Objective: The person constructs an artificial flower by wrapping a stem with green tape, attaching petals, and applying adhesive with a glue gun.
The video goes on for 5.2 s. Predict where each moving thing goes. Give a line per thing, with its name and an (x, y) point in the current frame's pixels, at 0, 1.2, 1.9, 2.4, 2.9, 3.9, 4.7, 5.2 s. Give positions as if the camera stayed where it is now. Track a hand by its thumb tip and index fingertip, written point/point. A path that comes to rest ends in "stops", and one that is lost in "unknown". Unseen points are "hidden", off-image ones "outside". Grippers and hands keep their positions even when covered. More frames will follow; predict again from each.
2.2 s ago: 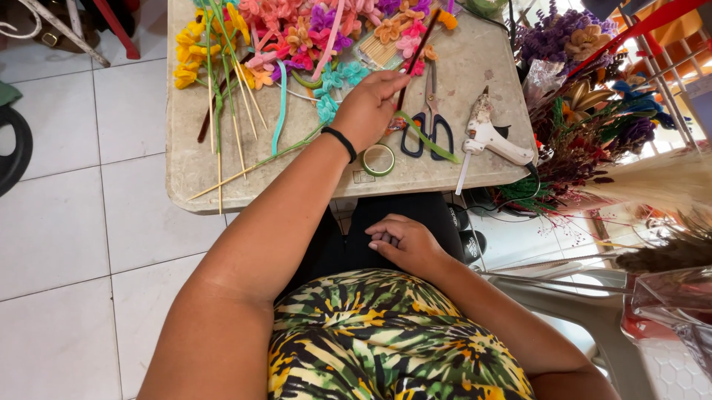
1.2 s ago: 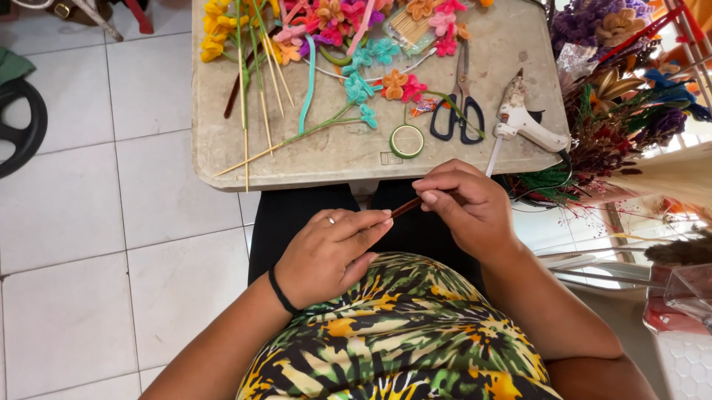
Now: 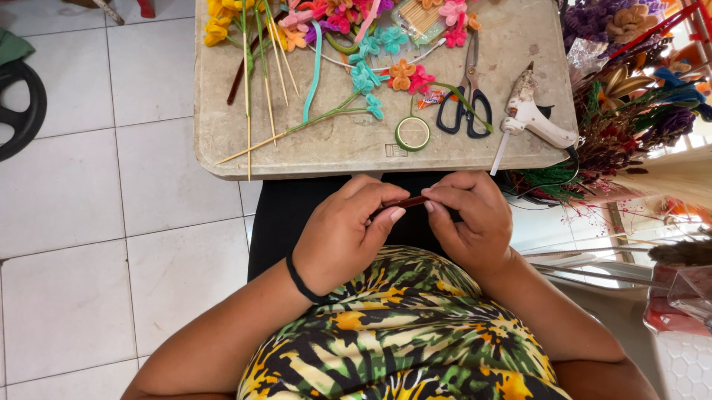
brown pipe cleaner: (408, 202) (416, 203) (421, 216) (425, 215) (418, 215) (426, 198) (424, 214) (432, 190)
left hand: (399, 205)/(408, 193) (403, 205)/(414, 196) (411, 210)/(419, 211) (416, 214)/(424, 210) (405, 213)/(409, 210) (422, 210)/(422, 204) (415, 204)/(414, 207) (424, 195)/(425, 195)
right hand: (430, 199)/(428, 190) (430, 210)/(427, 201) (429, 219)/(428, 211) (430, 217)/(433, 212) (427, 218)/(427, 207) (431, 195)/(433, 197) (426, 215)/(428, 210) (439, 184)/(443, 185)

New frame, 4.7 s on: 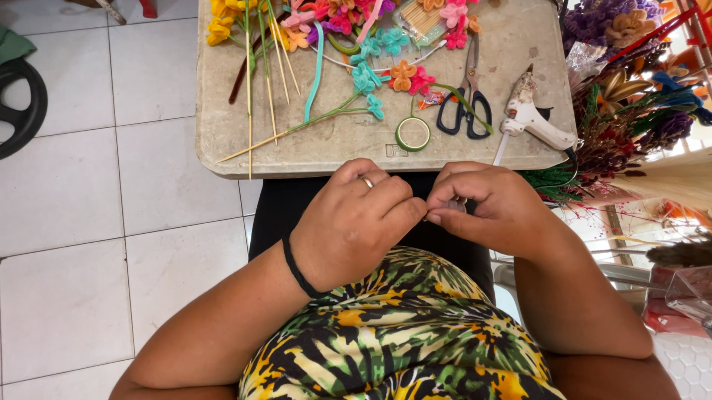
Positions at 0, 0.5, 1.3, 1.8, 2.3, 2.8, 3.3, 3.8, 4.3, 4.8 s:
brown pipe cleaner: (426, 216) (435, 191) (423, 188) (429, 173) (418, 177) (413, 165) (358, 145) (356, 127) stops
left hand: (418, 205)/(417, 208) (427, 197)/(428, 197) (417, 186)/(412, 186) (418, 184)/(423, 181) (407, 177)/(410, 175) (408, 179)/(409, 166) (360, 150)/(364, 143) (356, 132)/(358, 123) stops
right hand: (428, 216)/(430, 212) (441, 186)/(446, 187) (435, 190)/(436, 190) (436, 173)/(434, 175) (424, 182)/(427, 180) (420, 163)/(424, 165) (466, 90)/(480, 64) (448, 94)/(472, 72) (462, 92)/(481, 81) (461, 88)/(487, 79)

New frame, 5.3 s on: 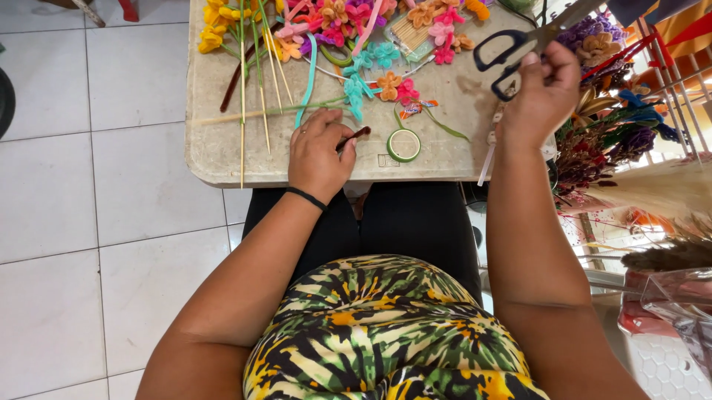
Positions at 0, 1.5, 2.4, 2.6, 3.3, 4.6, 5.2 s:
brown pipe cleaner: (353, 138) (374, 123) (376, 141) (377, 141) (369, 139) (369, 133) (394, 149)
dark blue-handled scissors: (537, 40) (398, 169) (398, 174) (398, 175) (399, 165) (429, 160) (447, 114)
left hand: (350, 143)/(350, 136) (368, 138)/(366, 129) (371, 150)/(368, 149) (370, 152)/(369, 151) (372, 144)/(371, 137) (366, 145)/(365, 138) (390, 155)/(391, 148)
right hand: (530, 58)/(546, 47) (385, 210)/(388, 179) (384, 208)/(396, 176) (385, 207)/(396, 176) (389, 184)/(384, 179) (414, 186)/(420, 166) (440, 139)/(454, 127)

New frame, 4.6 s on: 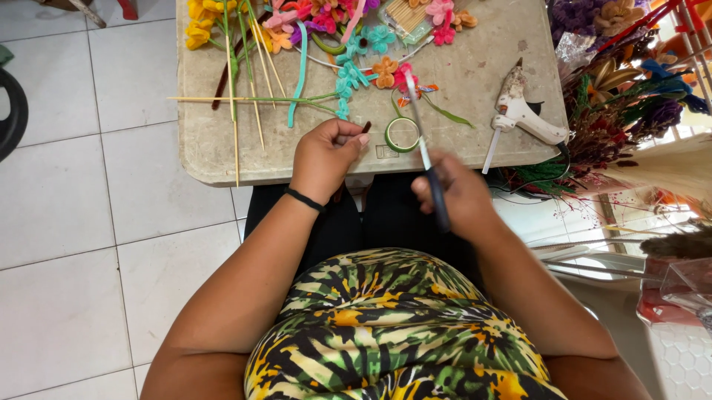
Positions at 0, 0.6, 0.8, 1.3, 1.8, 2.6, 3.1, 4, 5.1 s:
brown pipe cleaner: (365, 129) (390, 146) (401, 156) (416, 167) (419, 165) (430, 181) (426, 173) (427, 172) (417, 175)
dark blue-handled scissors: (426, 158) (447, 106) (450, 98) stops
left hand: (363, 142)/(362, 134) (386, 153)/(387, 145) (398, 162)/(397, 155) (409, 171)/(411, 165) (403, 165)/(415, 157) (420, 180)/(428, 176) (411, 169)/(416, 169) (420, 175)/(413, 181) (412, 176)/(405, 175)
right hand: (413, 183)/(420, 162) (441, 132)/(457, 117) (431, 137)/(434, 112) (424, 161)/(424, 157) (433, 166)/(430, 159) (433, 180)/(437, 175) (441, 174)/(439, 166) (433, 169)/(436, 173) (421, 177)/(426, 176)

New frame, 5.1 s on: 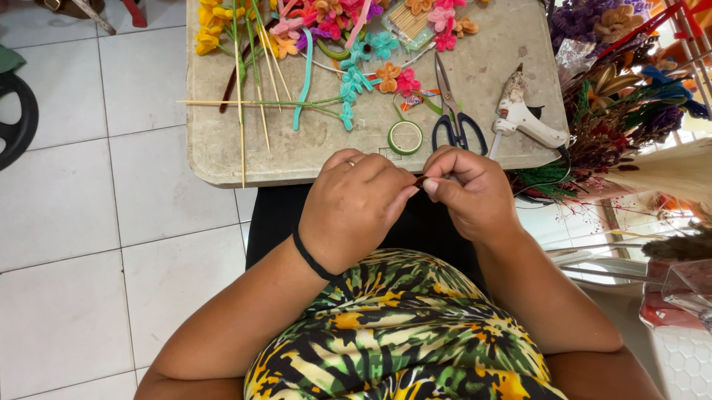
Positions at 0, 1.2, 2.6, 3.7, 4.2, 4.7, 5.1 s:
brown pipe cleaner: (419, 181) (414, 178) (415, 168) (408, 166) (365, 142) (360, 132) (361, 131)
dark blue-handled scissors: (451, 108) (451, 108) (451, 108) (451, 108) (446, 107) (454, 126) (443, 184)
left hand: (415, 182)/(407, 181) (410, 180)/(400, 187) (410, 176)/(406, 181) (399, 170)/(397, 166) (357, 146)/(358, 143) (353, 137)/(353, 134) (354, 137)/(354, 135)
right hand: (423, 183)/(428, 182) (420, 172)/(425, 176) (420, 167)/(422, 174) (415, 167)/(418, 166) (449, 144)/(459, 111) (466, 146)/(472, 118) (429, 229)/(428, 177)

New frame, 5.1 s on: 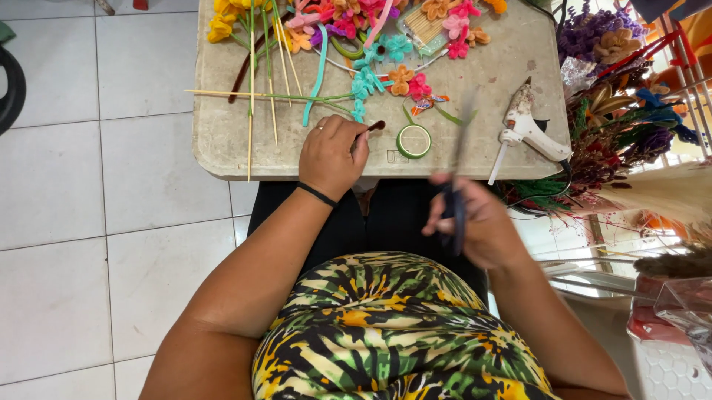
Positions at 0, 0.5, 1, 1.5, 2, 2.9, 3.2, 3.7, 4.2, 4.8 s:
brown pipe cleaner: (372, 128) (369, 132) (379, 142) (381, 144) (380, 143) (381, 140) (380, 141) (377, 129) (383, 135) (376, 144)
dark blue-handled scissors: (455, 183) (395, 186) (399, 169) (402, 165) (403, 167) (401, 167) (401, 168) (425, 168) (494, 120) (482, 90)
left hand: (365, 133)/(364, 131) (365, 138)/(365, 137) (373, 144)/(376, 144) (377, 146)/(379, 145) (380, 146)/(379, 145) (378, 146)/(375, 146) (376, 145)/(373, 148) (373, 135)/(373, 128) (376, 141)/(374, 130) (328, 105)/(326, 98)
right hand: (435, 228)/(436, 177) (382, 219)/(390, 196) (382, 200)/(405, 169) (384, 199)/(409, 166) (390, 183)/(387, 181) (391, 176)/(385, 188) (392, 174)/(384, 189) (414, 180)/(405, 181) (474, 144)/(495, 122) (464, 112)/(480, 98)

